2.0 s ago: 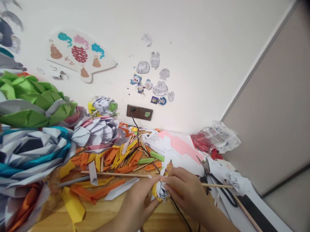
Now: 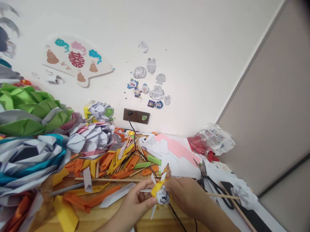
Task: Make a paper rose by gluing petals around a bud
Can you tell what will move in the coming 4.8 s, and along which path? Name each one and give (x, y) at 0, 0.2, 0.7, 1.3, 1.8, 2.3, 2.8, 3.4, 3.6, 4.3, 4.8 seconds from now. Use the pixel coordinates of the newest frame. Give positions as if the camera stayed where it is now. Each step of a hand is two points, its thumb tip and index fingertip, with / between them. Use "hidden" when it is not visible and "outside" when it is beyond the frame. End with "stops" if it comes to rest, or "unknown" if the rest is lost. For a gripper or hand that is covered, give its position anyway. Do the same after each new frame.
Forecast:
yellow and white paper rose: (160, 193) (160, 193) (160, 191) (159, 191) (159, 191) (158, 185) (157, 194) (158, 198) (158, 199) (158, 198) (159, 201)
wooden stick with white paper flower: (211, 195) (211, 194) (205, 188) (204, 187) (203, 186) (203, 183) (200, 181) (206, 185) (208, 188) (207, 192) (204, 200)
left hand: (158, 199)/(160, 181) (158, 199)/(160, 181) (159, 197)/(157, 182) (159, 197)/(158, 181) (157, 198)/(158, 181) (155, 189)/(154, 175) (152, 191)/(158, 180) (156, 196)/(162, 184) (157, 199)/(160, 184) (155, 196)/(160, 185) (157, 202)/(163, 187)
right hand: (168, 188)/(167, 193) (167, 186)/(168, 190) (168, 185)/(166, 186) (167, 187)/(165, 188) (167, 187)/(164, 189) (178, 177)/(168, 169) (166, 188)/(163, 188) (167, 194)/(166, 203) (167, 195)/(164, 196) (167, 193)/(166, 189) (165, 199)/(164, 196)

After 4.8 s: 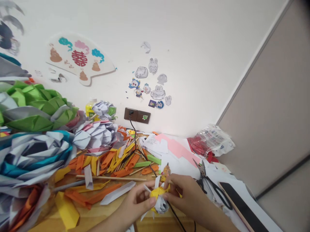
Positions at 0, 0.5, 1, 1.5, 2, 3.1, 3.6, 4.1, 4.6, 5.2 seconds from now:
yellow and white paper rose: (159, 199) (161, 196) (158, 181) (158, 188) (156, 188) (157, 191) (157, 188) (157, 188) (159, 194) (157, 188)
wooden stick with white paper flower: (203, 199) (199, 191) (205, 192) (204, 186) (202, 187) (209, 189) (208, 197) (209, 202) (209, 205) (200, 183)
left hand: (158, 200)/(163, 186) (157, 200)/(160, 185) (155, 193)/(147, 183) (159, 200)/(148, 187) (160, 202)/(151, 169) (156, 198)/(152, 183) (158, 197)/(151, 182) (158, 196)/(150, 183) (156, 200)/(153, 187) (151, 195)/(150, 184)
right hand: (165, 197)/(164, 194) (170, 177)/(163, 175) (171, 176)/(168, 180) (165, 185)/(164, 185) (163, 187)/(162, 187) (166, 191)/(162, 192) (167, 188)/(161, 182) (165, 182)/(165, 190) (165, 185)/(165, 181) (168, 181)/(167, 184)

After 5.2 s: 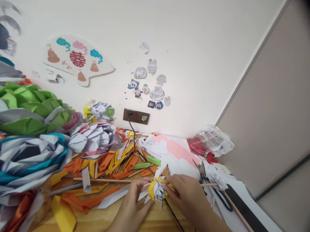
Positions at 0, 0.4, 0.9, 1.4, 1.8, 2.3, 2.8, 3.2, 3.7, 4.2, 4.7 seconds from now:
wooden stick with white paper flower: (200, 185) (200, 188) (200, 190) (194, 187) (197, 188) (204, 190) (205, 198) (207, 193) (210, 201) (213, 196) (203, 190)
left hand: (150, 198)/(150, 187) (149, 197)/(149, 186) (149, 198)/(150, 189) (152, 203)/(151, 192) (158, 203)/(149, 183) (158, 198)/(149, 181) (158, 199)/(150, 182) (158, 200)/(150, 182) (157, 199)/(149, 183) (155, 199)/(150, 181) (154, 197)/(149, 181)
right hand: (167, 184)/(166, 186) (166, 183)/(164, 188) (167, 185)/(163, 189) (168, 185)/(166, 182) (175, 173)/(169, 173) (167, 183)/(162, 186) (165, 186)/(161, 192) (164, 190)/(159, 191) (166, 186)/(162, 190) (166, 185)/(165, 186) (166, 182)/(164, 186)

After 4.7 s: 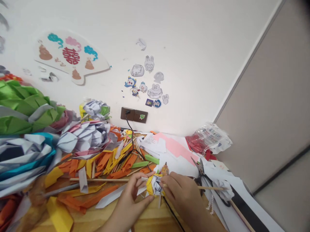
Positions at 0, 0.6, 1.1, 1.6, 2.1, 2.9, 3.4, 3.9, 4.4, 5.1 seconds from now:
yellow and white paper rose: (155, 186) (154, 185) (155, 182) (155, 185) (154, 184) (154, 182) (155, 186) (156, 186) (156, 187) (152, 179)
wooden stick with white paper flower: (201, 188) (201, 189) (202, 180) (200, 181) (200, 188) (208, 173) (196, 184) (197, 185) (199, 187) (198, 184)
left hand: (152, 195)/(147, 180) (153, 195)/(147, 179) (151, 191)/(150, 171) (153, 195)/(154, 174) (153, 193)/(155, 176) (151, 188)/(155, 178) (153, 194)/(157, 178) (153, 194)/(157, 179) (153, 196)/(157, 178) (152, 189)/(150, 174)
right hand: (164, 181)/(162, 184) (164, 181)/(158, 181) (166, 181)/(164, 184) (164, 185)/(163, 187) (161, 188)/(160, 191) (162, 190)/(158, 190) (162, 188)/(164, 194) (163, 188)/(163, 195) (163, 190)/(165, 198) (167, 182)/(158, 177)

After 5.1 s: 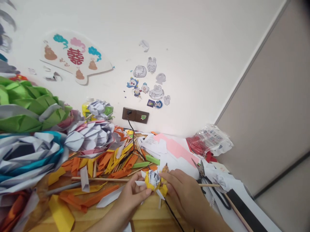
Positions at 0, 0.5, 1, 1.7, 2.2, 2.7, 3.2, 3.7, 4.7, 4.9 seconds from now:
yellow and white paper rose: (153, 180) (152, 180) (154, 181) (153, 181) (154, 182) (157, 185) (158, 191) (157, 191) (154, 186) (154, 185)
wooden stick with white paper flower: (200, 185) (200, 197) (202, 200) (214, 193) (212, 185) (207, 178) (196, 168) (201, 169) (201, 173) (206, 175)
left hand: (153, 189)/(151, 175) (155, 191)/(145, 179) (156, 192)/(145, 180) (155, 190)/(146, 182) (155, 193)/(147, 179) (153, 193)/(155, 171) (152, 191)/(161, 179) (153, 187)/(160, 177) (152, 185)/(156, 179) (151, 182)/(154, 180)
right hand: (168, 183)/(159, 178) (163, 185)/(158, 187) (161, 187)/(158, 190) (159, 193)/(156, 194) (163, 196)/(159, 191) (172, 182)/(166, 183) (168, 188)/(162, 192) (166, 188)/(164, 195) (166, 188)/(160, 192) (165, 197)/(160, 195)

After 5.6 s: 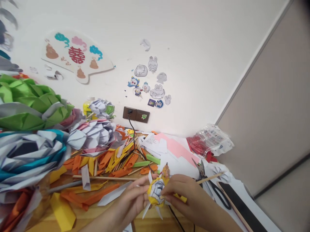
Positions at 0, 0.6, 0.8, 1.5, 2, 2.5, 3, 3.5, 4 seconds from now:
yellow and white paper rose: (156, 191) (158, 192) (157, 191) (156, 188) (157, 185) (155, 183) (154, 180) (154, 176) (154, 186)
wooden stick with white paper flower: (201, 182) (202, 183) (205, 184) (206, 177) (203, 180) (209, 186) (214, 203) (210, 202) (208, 199)
left hand: (152, 188)/(158, 175) (154, 188)/(160, 177) (153, 187)/(159, 175) (153, 185)/(157, 178) (151, 184)/(154, 171) (151, 184)/(154, 172) (151, 181)/(151, 171) (149, 182)/(146, 172) (152, 195)/(144, 184)
right hand: (165, 195)/(162, 202) (170, 196)/(167, 199) (168, 196)/(164, 197) (165, 188)/(166, 195) (168, 184)/(163, 187) (167, 186)/(163, 189) (165, 186)/(159, 184) (173, 182)/(166, 174) (178, 168)/(172, 162)

